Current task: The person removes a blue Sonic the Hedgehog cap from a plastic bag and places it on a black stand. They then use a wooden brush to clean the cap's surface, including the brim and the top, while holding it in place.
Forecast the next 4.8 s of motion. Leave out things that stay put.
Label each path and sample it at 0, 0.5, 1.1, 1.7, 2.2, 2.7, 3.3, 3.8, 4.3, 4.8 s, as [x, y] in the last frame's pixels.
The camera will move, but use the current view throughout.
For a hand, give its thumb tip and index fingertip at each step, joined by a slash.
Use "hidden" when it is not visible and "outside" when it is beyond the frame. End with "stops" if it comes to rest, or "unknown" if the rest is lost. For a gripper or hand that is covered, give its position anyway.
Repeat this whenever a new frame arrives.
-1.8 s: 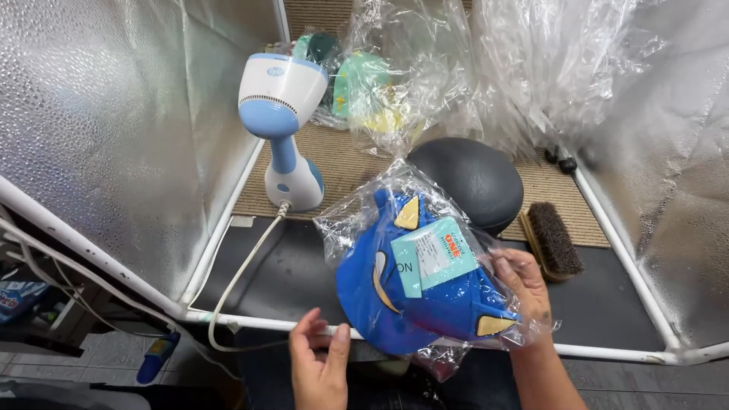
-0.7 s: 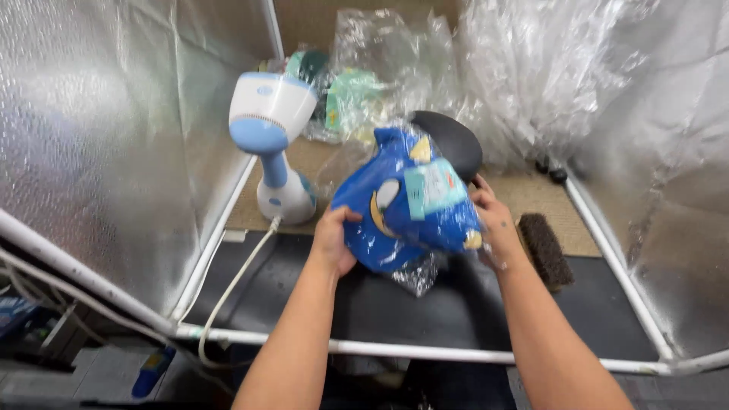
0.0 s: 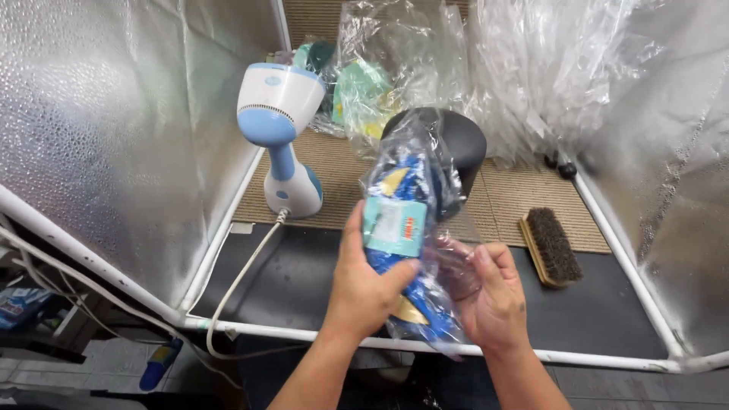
blue Sonic cap: [404, 241] [319, 241] [357, 258] [360, 273] [365, 279] [364, 278] [416, 272] [478, 240] [601, 178] [428, 267]
clear plastic cap bag: [416, 233] [384, 254] [424, 254] [434, 265] [433, 273] [440, 273] [450, 284] [432, 263] [420, 267] [486, 295]
left hand: [411, 265]/[360, 203] [270, 259]/[273, 271] [306, 250]/[306, 225] [303, 260]/[297, 235] [304, 265]/[299, 241] [305, 263]/[299, 239] [307, 264]/[307, 247] [293, 264]/[294, 244] [301, 267]/[305, 240] [379, 256]/[351, 220]
right hand: [482, 253]/[477, 263] [564, 248]/[565, 259] [564, 256]/[564, 253] [512, 292]/[529, 238] [518, 240]/[553, 215] [545, 274]/[508, 245] [475, 263]/[464, 248] unknown

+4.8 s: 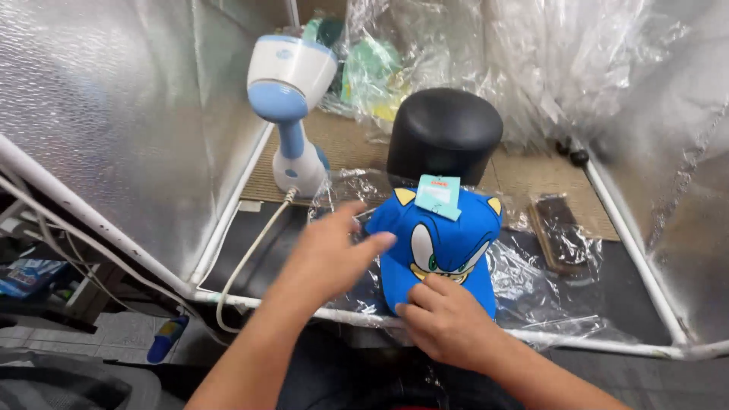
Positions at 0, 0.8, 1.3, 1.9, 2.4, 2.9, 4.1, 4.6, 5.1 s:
blue Sonic cap: [439, 251] [434, 275] [429, 261] [465, 223] [451, 145] [442, 161] [445, 153] stops
clear plastic cap bag: [478, 268] [478, 268] [478, 268] [478, 268] [478, 268] [478, 268] [478, 268] [444, 238] [451, 253]
left hand: [390, 238]/[362, 202] [379, 237]/[377, 230] [358, 229]/[361, 219] [435, 162]/[411, 129] [432, 61]/[427, 58] [428, 88]/[432, 85] [443, 213]/[452, 195] [392, 236]/[369, 189] [388, 253]/[376, 244]
right hand: [401, 317]/[401, 311] [452, 260]/[450, 261] [454, 254]/[438, 245] [497, 130]/[488, 124] [480, 70]/[474, 58] [468, 95]/[462, 89] [476, 91]/[472, 105] [495, 98]/[478, 118] [504, 200]/[490, 199]

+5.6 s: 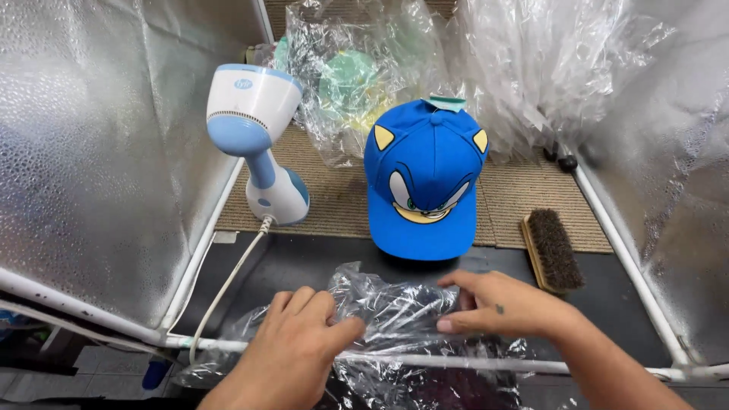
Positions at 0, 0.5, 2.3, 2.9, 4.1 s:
clear plastic cap bag: [387, 333] [427, 272] hidden [666, 147] outside
crumpled clear plastic bag: [347, 77] [347, 77] [338, 58] [317, 62] hidden
bunch of clear plastic bags: [544, 68] [544, 68] [544, 68] [544, 68] [495, 41]
left hand: [318, 339]/[348, 341] [370, 315]/[310, 261] [385, 66]/[317, 35] [345, 89]/[339, 97] [579, 48]/[572, 52]
right hand: [439, 323]/[436, 286] [533, 258]/[546, 267] unknown

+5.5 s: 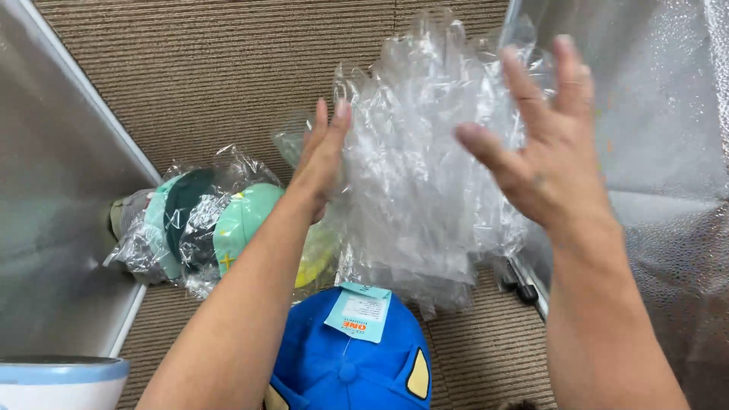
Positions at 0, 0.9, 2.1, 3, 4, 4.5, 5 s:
blue Sonic cap: [347, 359] [347, 359] outside outside outside outside outside
bunch of clear plastic bags: [433, 171] [412, 207] [451, 337] stops
left hand: [354, 96]/[325, 92] [337, 186]/[287, 120] outside [308, 402]/[305, 371] outside outside/[303, 404] outside
right hand: [461, 123]/[506, 59] [445, 161]/[491, 88] outside [367, 387]/[367, 375] [399, 354]/[398, 336] [401, 368]/[394, 360] [389, 371]/[378, 360]

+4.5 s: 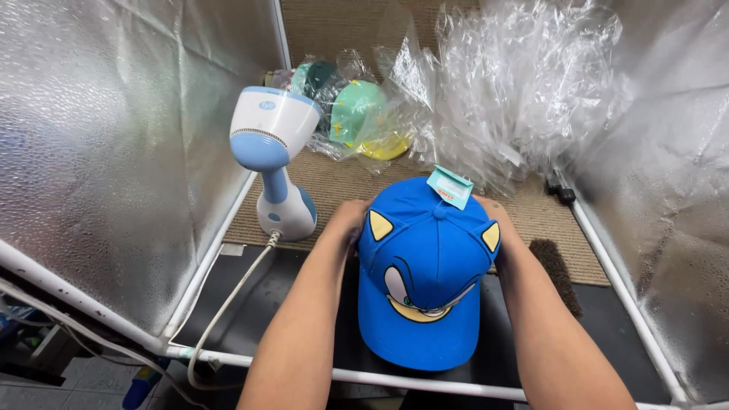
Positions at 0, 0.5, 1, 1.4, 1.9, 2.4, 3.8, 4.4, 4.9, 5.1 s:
blue Sonic cap: [425, 271] [426, 273] [427, 269] [425, 271] [425, 274] [425, 274] [428, 276] [431, 282] [431, 269] [424, 288]
wooden brush: [555, 273] [555, 273] [555, 273] [555, 273] [555, 273] [549, 280] [494, 177] [420, 187] [456, 146] [398, 204]
left hand: [386, 201]/[388, 211] [377, 172]/[370, 173] [449, 173]/[416, 176] [451, 164]/[419, 174] [446, 165]/[414, 180] [443, 185]/[447, 149] [479, 290]/[477, 260] [480, 285]/[476, 256] [479, 289]/[474, 260] [478, 289]/[475, 263]
right hand: [461, 201]/[455, 201] [465, 168]/[454, 175] [448, 181]/[450, 188] [456, 167]/[459, 174] [453, 160]/[460, 168] [517, 237]/[548, 219] [473, 174]/[476, 163] [429, 193]/[417, 174] [426, 168]/[428, 161] [416, 206]/[407, 189]

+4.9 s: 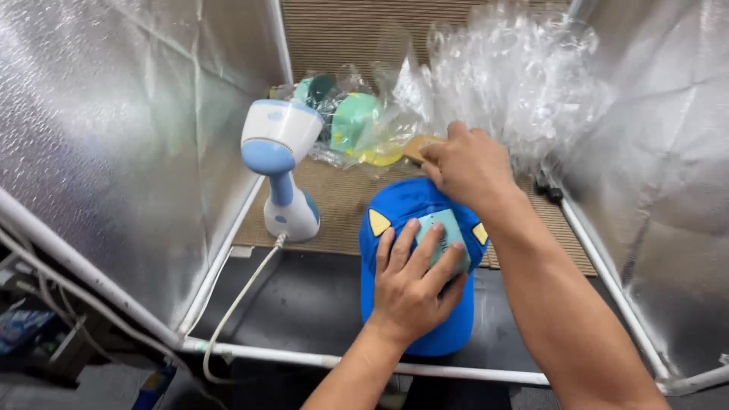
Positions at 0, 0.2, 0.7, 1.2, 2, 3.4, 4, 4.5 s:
blue Sonic cap: [421, 264] [416, 281] [420, 274] [423, 269] [420, 266] [403, 263] [400, 273] [399, 270]
wooden brush: [435, 153] [386, 204] [426, 186] [472, 180] [471, 198] [482, 272] [485, 281] [484, 251]
left hand: [464, 278]/[459, 253] [464, 279]/[460, 256] [464, 278]/[459, 253] [462, 281]/[459, 250] [453, 288]/[434, 251] [404, 261]/[388, 233] stops
right hand: [414, 176]/[416, 169] [406, 209]/[397, 194] [456, 206]/[421, 183] [457, 176]/[457, 168] [466, 182]/[466, 181] [481, 273]/[495, 251] [476, 284]/[504, 258] [479, 246]/[488, 228]

